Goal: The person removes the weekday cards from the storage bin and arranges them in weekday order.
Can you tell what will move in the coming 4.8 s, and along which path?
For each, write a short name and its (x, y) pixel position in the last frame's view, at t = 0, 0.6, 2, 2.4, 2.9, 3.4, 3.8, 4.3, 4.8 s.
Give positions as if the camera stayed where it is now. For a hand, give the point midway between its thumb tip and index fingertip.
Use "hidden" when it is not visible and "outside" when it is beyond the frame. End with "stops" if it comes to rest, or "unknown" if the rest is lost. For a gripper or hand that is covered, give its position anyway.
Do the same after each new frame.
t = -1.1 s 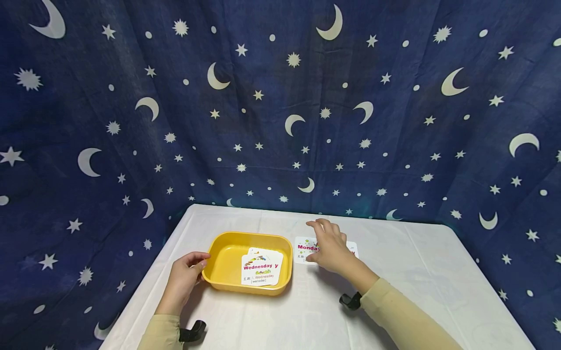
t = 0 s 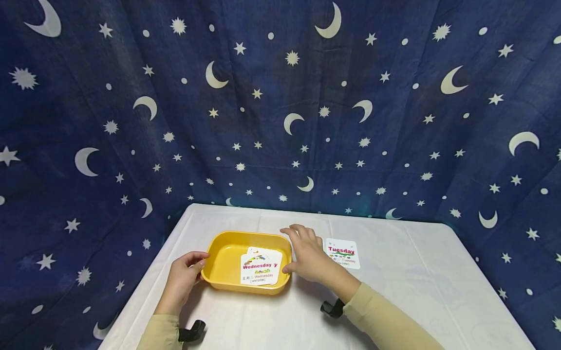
right hand: (283, 252) (270, 258) (254, 267) stops

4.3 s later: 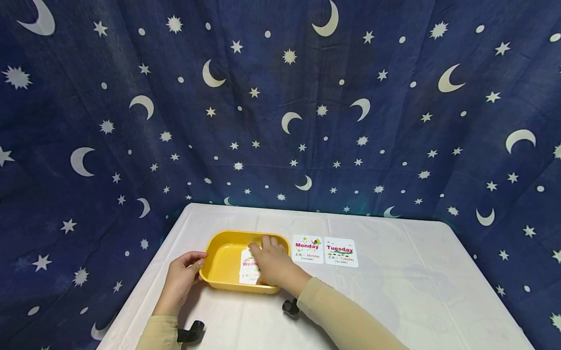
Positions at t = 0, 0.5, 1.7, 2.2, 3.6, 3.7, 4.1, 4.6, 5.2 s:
Wednesday flashcard: (254, 267) (254, 266) (253, 267) (252, 268) (271, 251) (274, 250) (287, 248) (306, 249) (331, 251)
right hand: (254, 268) (254, 268) (258, 260) (259, 258) (282, 236) (285, 235) (298, 234) (318, 235) (342, 238)

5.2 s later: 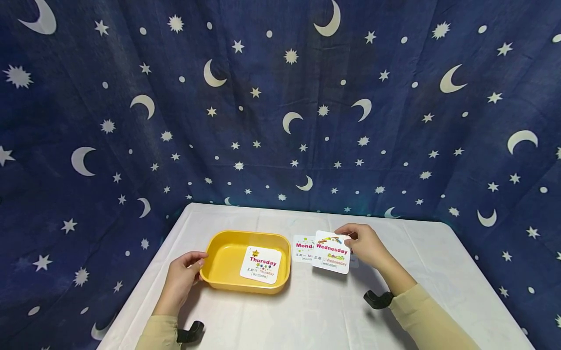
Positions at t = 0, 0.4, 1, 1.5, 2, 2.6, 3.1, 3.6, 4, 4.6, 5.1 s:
Wednesday flashcard: (332, 252) (346, 251) (364, 252) (372, 254) stops
right hand: (343, 239) (356, 240) (372, 241) (380, 244) (386, 245) (382, 247) (381, 248) (381, 245) (370, 240) (342, 238) (322, 238)

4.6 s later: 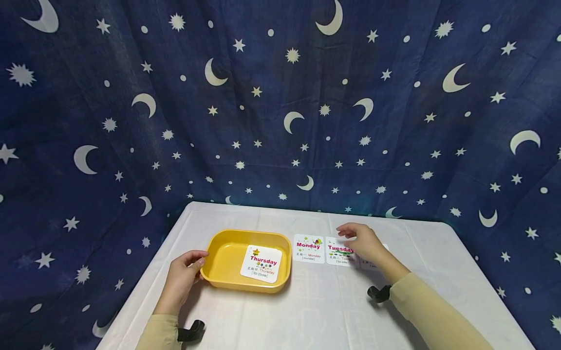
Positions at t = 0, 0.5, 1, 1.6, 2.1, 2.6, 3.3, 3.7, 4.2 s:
right hand: (343, 238) (322, 238) (306, 238) (285, 242) (270, 249) (259, 255) (256, 263) (260, 260) (262, 260)

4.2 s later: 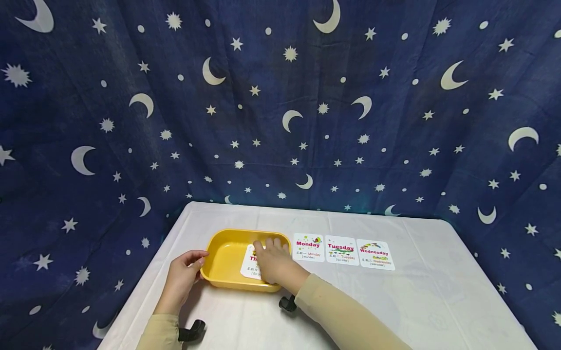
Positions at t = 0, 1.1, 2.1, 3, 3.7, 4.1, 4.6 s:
right hand: (262, 260) (258, 263) (260, 257) (262, 255) (265, 251) (267, 249) (272, 244)

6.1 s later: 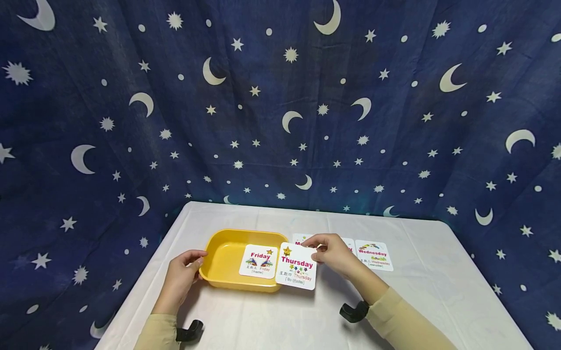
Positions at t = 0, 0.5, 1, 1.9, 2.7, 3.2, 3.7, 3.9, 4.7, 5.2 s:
Thursday flashcard: (296, 265) (308, 272) (309, 279) stops
right hand: (310, 254) (321, 261) (322, 268) (321, 270) (321, 271) (322, 267) (317, 259) (313, 256) (302, 244) (291, 240)

